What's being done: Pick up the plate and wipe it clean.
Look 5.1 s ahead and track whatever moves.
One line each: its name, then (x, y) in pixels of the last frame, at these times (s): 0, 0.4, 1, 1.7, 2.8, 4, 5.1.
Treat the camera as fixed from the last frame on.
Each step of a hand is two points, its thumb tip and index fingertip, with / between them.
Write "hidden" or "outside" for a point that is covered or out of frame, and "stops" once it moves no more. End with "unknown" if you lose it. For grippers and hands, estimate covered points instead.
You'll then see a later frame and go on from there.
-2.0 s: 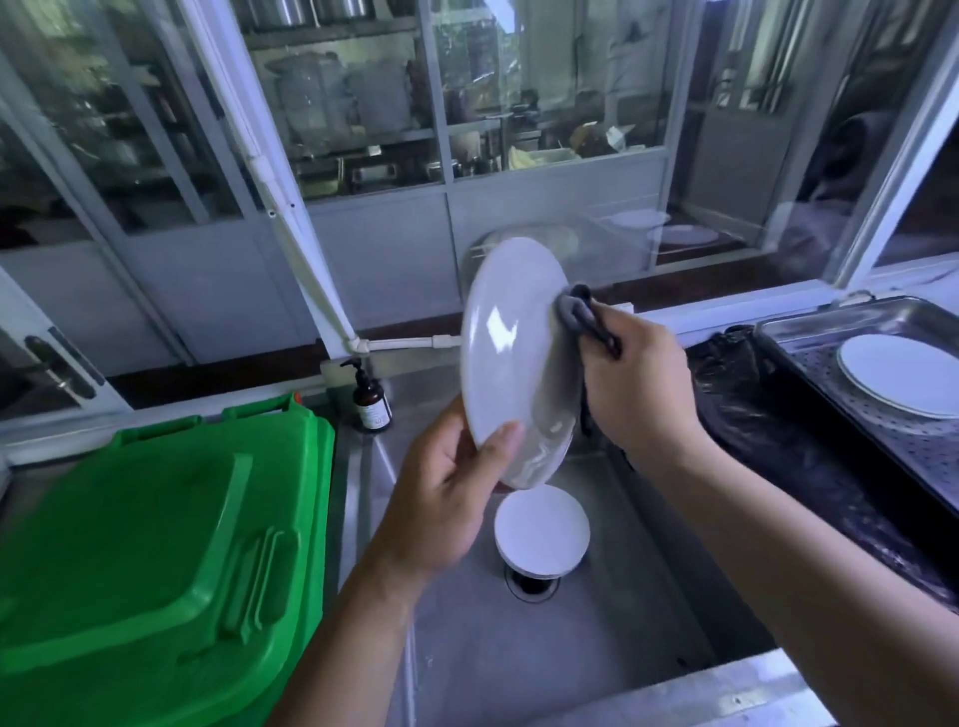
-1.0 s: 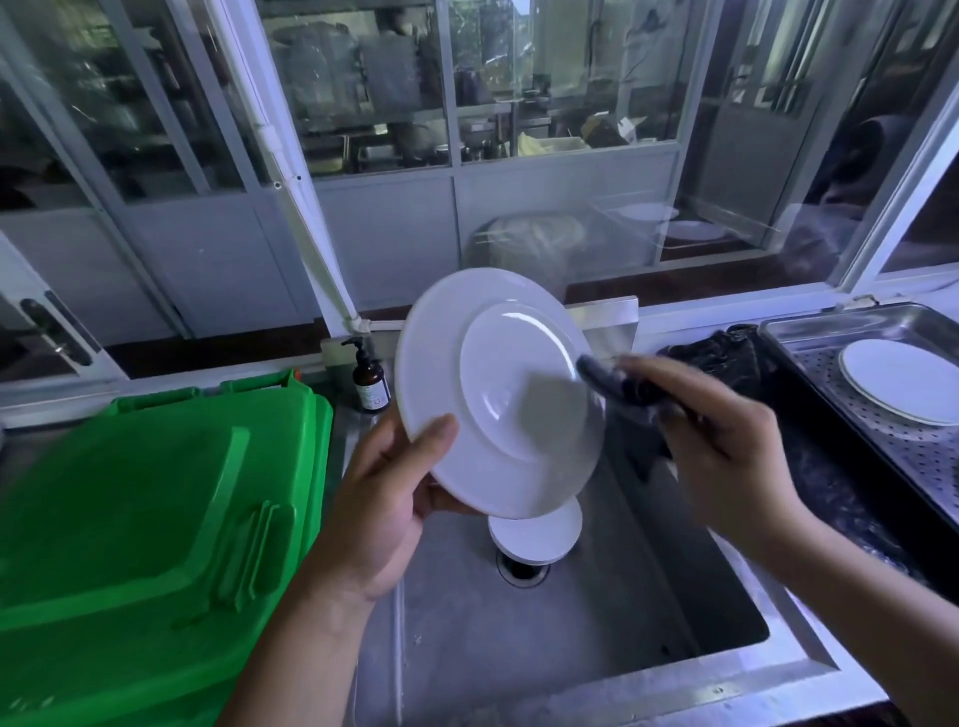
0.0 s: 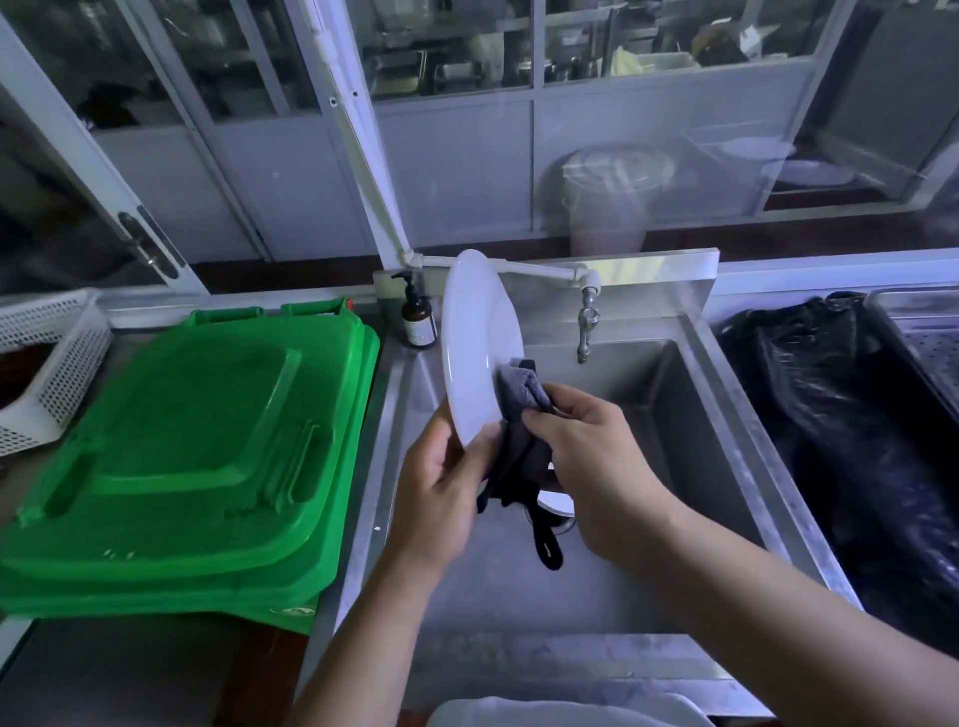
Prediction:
white round plate: (482, 352) (500, 408) (535, 401) (526, 444) (585, 521) (599, 567) (553, 494)
dark gray cloth: (521, 435) (588, 408) (507, 399) (609, 496) (705, 565) (590, 511) (557, 579)
left hand: (492, 423)/(504, 394) (466, 452)/(468, 409) (522, 451)/(522, 398) (462, 444)/(487, 427) (467, 453)/(483, 443) (551, 592)/(578, 502) (502, 547)/(521, 466)
right hand: (532, 428)/(506, 427) (593, 388)/(574, 362) (538, 435)/(491, 391) (648, 523)/(598, 509) (663, 516)/(657, 501) (598, 497)/(583, 458) (550, 620)/(518, 568)

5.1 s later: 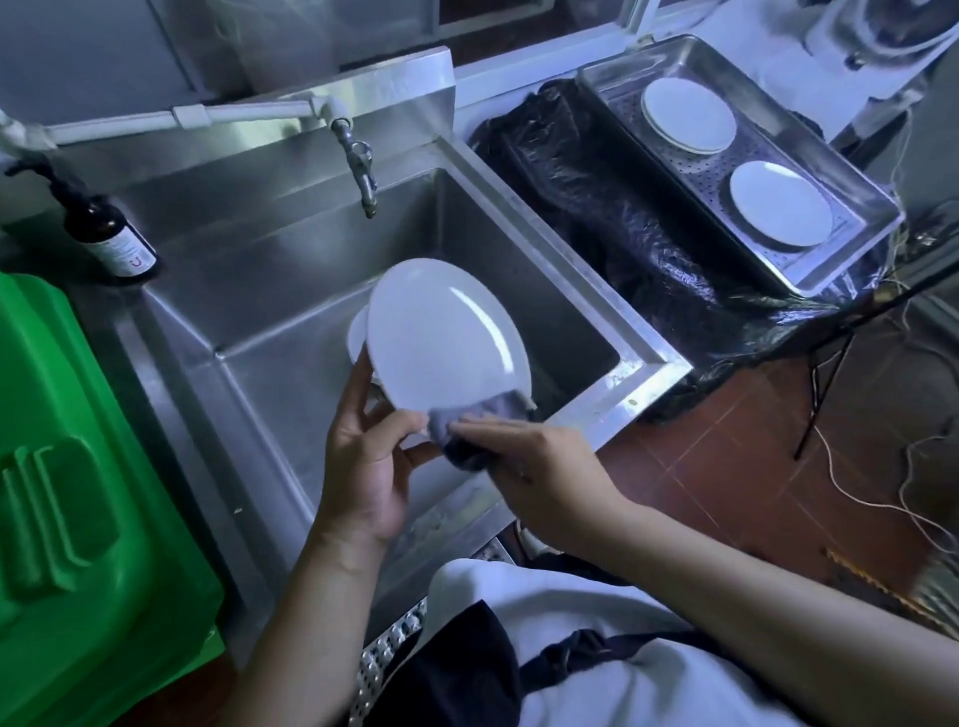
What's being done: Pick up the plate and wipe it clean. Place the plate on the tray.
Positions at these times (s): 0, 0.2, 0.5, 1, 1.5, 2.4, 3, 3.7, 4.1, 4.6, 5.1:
white round plate: (447, 348) (445, 393) (471, 408) (541, 377) (798, 306) (827, 197) (789, 199) (794, 195) (794, 200) (794, 200) hidden
dark gray cloth: (477, 426) (529, 479) (630, 378) (615, 405) stops
left hand: (424, 427)/(395, 339) (423, 441)/(397, 371) (448, 449)/(424, 380) (527, 408)/(503, 342) (766, 313)/(761, 263) (801, 190)/(799, 178) (796, 192)/(777, 187) (815, 187)/(772, 192) (820, 187)/(765, 175) (818, 382)/(764, 370) (631, 451)/(565, 450)
right hand: (503, 457)/(453, 435) (552, 480)/(526, 483) (652, 390)/(617, 375) (628, 438)/(615, 396) (897, 261)/(844, 291) (887, 159)/(869, 180) (825, 168)/(815, 186) (845, 170)/(829, 189) (867, 166)/(841, 146) (841, 361)/(811, 305) (612, 384)/(576, 349)

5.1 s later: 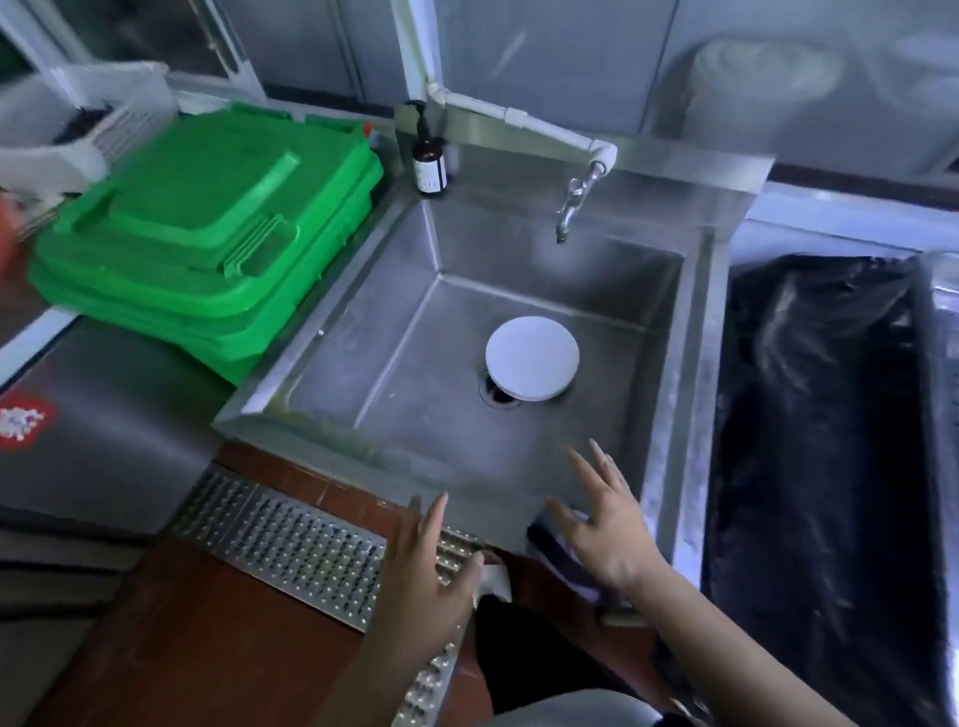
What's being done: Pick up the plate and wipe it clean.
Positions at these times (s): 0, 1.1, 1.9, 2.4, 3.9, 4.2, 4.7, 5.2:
white round plate: (532, 357) (530, 350) (558, 334) (565, 325) (546, 328) (554, 318) (477, 325) (489, 375)
left hand: (481, 544)/(444, 479) (498, 334)/(504, 338) (538, 337)/(539, 313) (538, 325)/(535, 279) (511, 333)/(501, 306) (489, 320)/(513, 286) (423, 337)/(451, 319) (444, 372)/(470, 357)
right hand: (547, 496)/(561, 444) (555, 352)/(569, 349) (610, 369)/(589, 369) (617, 344)/(600, 345) (621, 340)/(599, 339) (635, 311)/(609, 319) (556, 377)/(569, 378) (511, 598)/(559, 521)

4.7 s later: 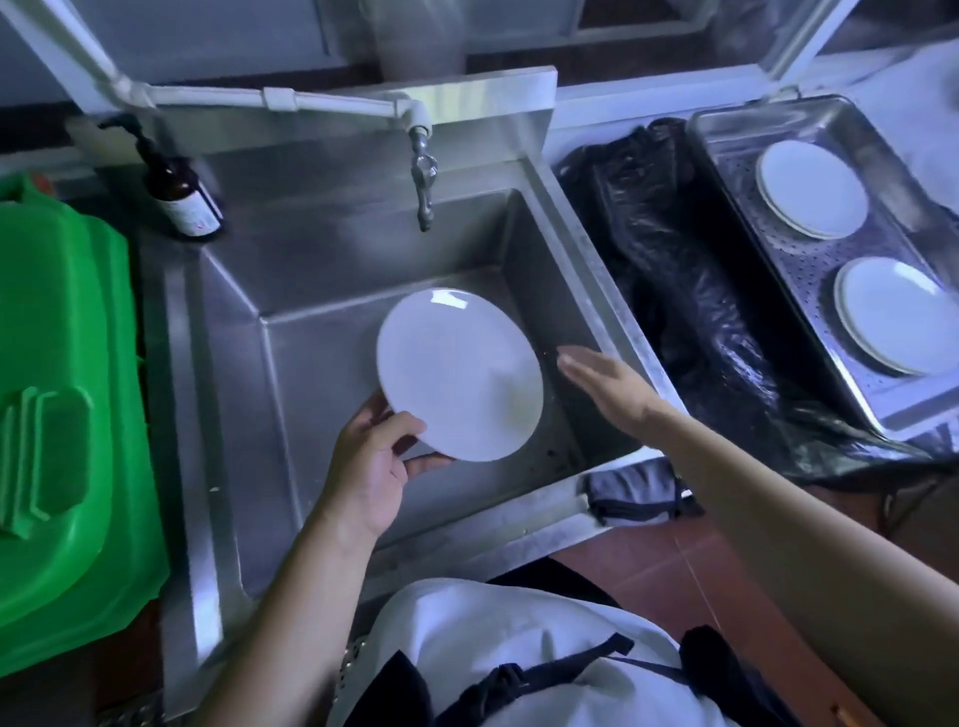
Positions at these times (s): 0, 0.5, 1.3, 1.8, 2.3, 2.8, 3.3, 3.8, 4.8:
dark gray cloth: (634, 492) (634, 492) (618, 494) (625, 497) (657, 436) (635, 482) (636, 386) (572, 197) (640, 385)
white round plate: (460, 375) (485, 411) (495, 393) (487, 383) (510, 377) (527, 421) (512, 377) (598, 323) (649, 274)
left hand: (421, 427)/(425, 385) (447, 441)/(452, 406) (455, 419)/(463, 390) (450, 413)/(454, 381) (443, 422)/(460, 365) (443, 453)/(475, 383) (446, 410)/(453, 325) (556, 364)/(568, 259) (609, 355)/(580, 236)
right hand: (562, 376)/(557, 367) (626, 576)/(620, 489) (643, 444)/(635, 471) (635, 492)/(622, 475) (650, 421)/(653, 407) (616, 466)/(615, 436) (637, 386)/(631, 374) (593, 264)/(556, 221) (682, 423)/(665, 392)

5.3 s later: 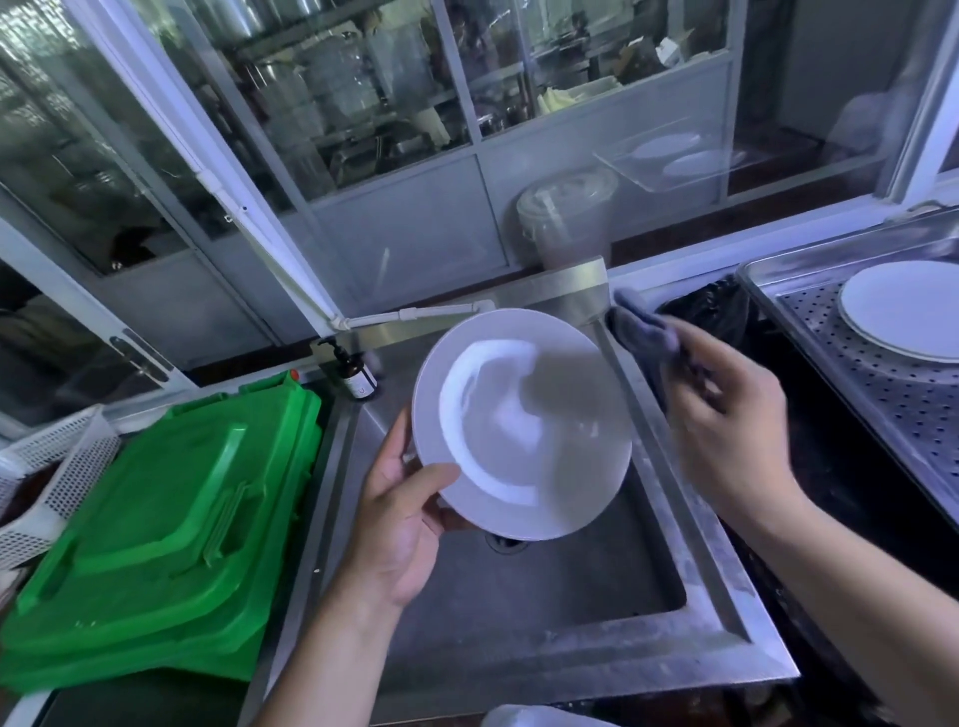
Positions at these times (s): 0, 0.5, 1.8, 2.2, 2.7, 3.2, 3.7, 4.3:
dark gray cloth: (644, 337) (503, 358) (503, 464) (487, 431) (594, 418) (520, 515) (522, 498) (505, 533)
white round plate: (521, 424) (514, 426) (549, 449) (570, 489) (536, 475) (523, 447) (492, 491) (458, 511)
left hand: (462, 473)/(447, 392) (453, 487)/(432, 391) (483, 499)/(480, 419) (488, 537)/(492, 452) (468, 520)/(465, 433) (477, 492)/(471, 418) (451, 513)/(451, 461) (422, 483)/(428, 479)
right hand: (667, 356)/(637, 322) (474, 447)/(467, 353) (532, 475)/(517, 406) (513, 488)/(485, 408) (603, 487)/(593, 402) (545, 559)/(519, 490) (533, 539)/(504, 491) (488, 522)/(484, 522)

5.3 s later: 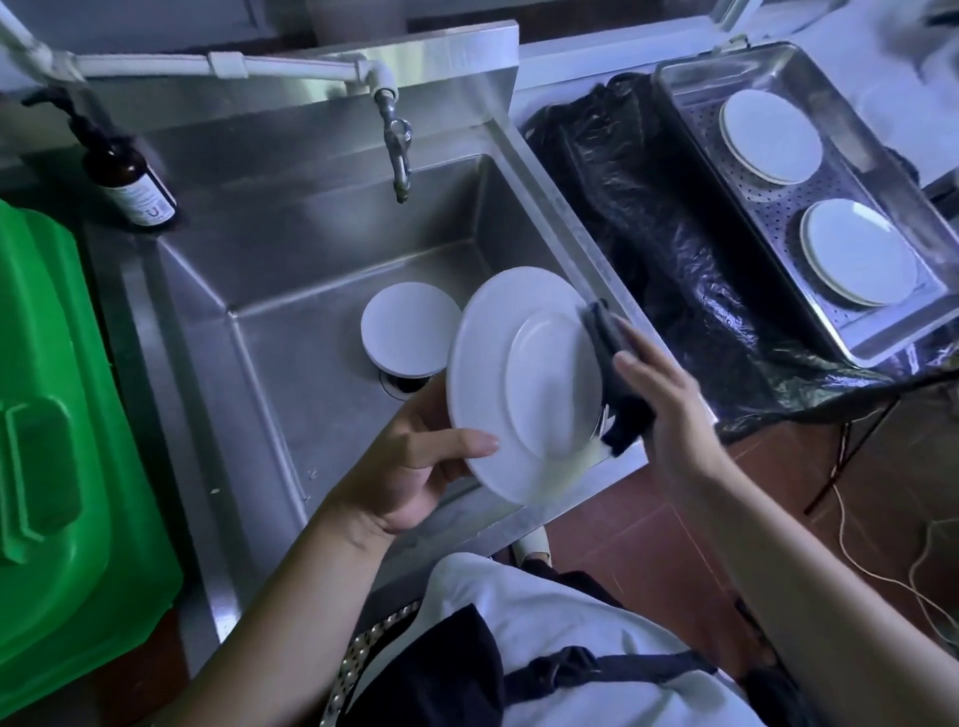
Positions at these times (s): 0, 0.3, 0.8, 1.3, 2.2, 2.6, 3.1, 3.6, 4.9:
dark gray cloth: (616, 378) (602, 362) (453, 341) (492, 385) (630, 382) (631, 287) (510, 247) (647, 233) (389, 311)
white round plate: (529, 385) (543, 383) (564, 397) (579, 367) (567, 331) (575, 300) (619, 329) (535, 324) (400, 415)
left hand: (497, 442)/(509, 370) (518, 446)/(536, 372) (516, 430)/(533, 364) (466, 354)/(544, 351) (504, 353)/(514, 306) (517, 344)/(541, 282) (558, 349)/(571, 295) (496, 379)/(499, 308) (324, 465)/(324, 373)
right hand: (610, 366)/(607, 315) (601, 335)/(607, 290) (481, 363)/(445, 331) (501, 435)/(461, 377) (636, 421)/(636, 347) (630, 284)/(638, 234) (547, 273)/(488, 202) (634, 236)/(622, 187) (477, 330)/(404, 285)

